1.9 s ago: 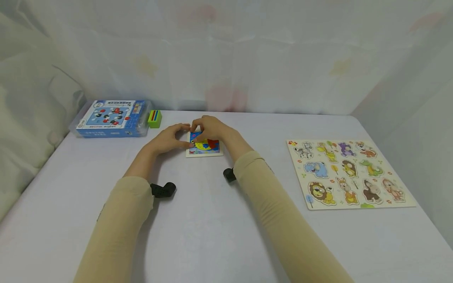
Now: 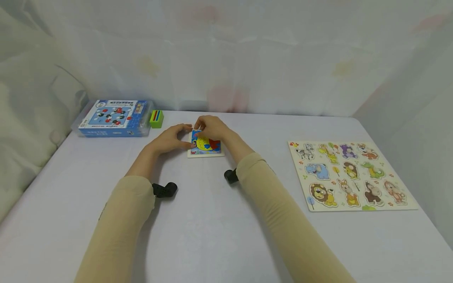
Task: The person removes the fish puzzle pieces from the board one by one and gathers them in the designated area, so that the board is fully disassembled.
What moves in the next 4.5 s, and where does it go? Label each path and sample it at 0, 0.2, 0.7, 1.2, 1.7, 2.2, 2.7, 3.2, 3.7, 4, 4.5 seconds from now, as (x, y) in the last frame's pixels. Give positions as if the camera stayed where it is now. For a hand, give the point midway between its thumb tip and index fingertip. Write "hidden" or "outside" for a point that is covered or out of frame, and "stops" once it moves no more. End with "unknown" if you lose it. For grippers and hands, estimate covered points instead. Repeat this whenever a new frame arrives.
blue corner puzzle piece: (196, 134) (196, 133) (201, 128) (226, 122) (236, 125) (234, 126) (230, 127) stops
right hand: (190, 132) (190, 130) (195, 123) (219, 118) (231, 120) (230, 123) (227, 125) (227, 125) (228, 122) (225, 116) (207, 119)

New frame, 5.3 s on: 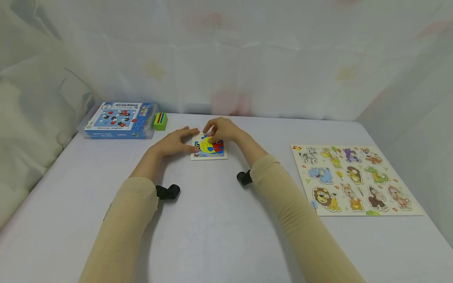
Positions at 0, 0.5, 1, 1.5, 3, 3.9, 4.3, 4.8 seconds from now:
yellow and blue edge puzzle piece: (207, 138) (207, 138) (207, 138) (208, 138) (207, 136) (207, 136) (209, 133) (231, 125)
right hand: (201, 138) (201, 139) (201, 140) (200, 139) (203, 134) (204, 133) (207, 129) (228, 122)

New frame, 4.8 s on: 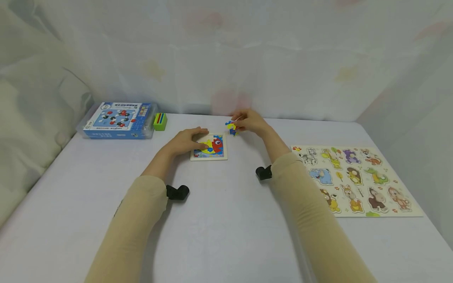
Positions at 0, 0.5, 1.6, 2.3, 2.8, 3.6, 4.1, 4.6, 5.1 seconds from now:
yellow and blue edge puzzle piece: (231, 126) (245, 129) (245, 131) (246, 133) stops
right hand: (228, 122) (242, 125) (242, 128) (243, 127) (231, 122) (210, 138) stops

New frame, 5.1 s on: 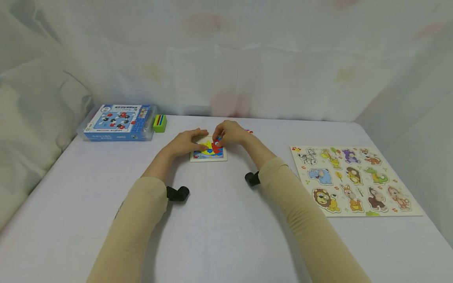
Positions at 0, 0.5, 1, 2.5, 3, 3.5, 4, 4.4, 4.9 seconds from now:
red and blue corner puzzle piece: (219, 139) (218, 139) (218, 138) (237, 128) (254, 127) (258, 131) stops
right hand: (210, 143) (210, 142) (209, 140) (231, 125) (250, 124) (253, 127) stops

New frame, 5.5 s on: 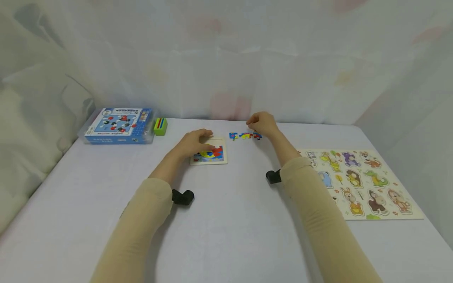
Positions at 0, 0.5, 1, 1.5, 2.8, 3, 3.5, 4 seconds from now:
left hand: (208, 140) (194, 139) (193, 144) stops
right hand: (244, 125) (220, 130) (201, 139) (196, 147) stops

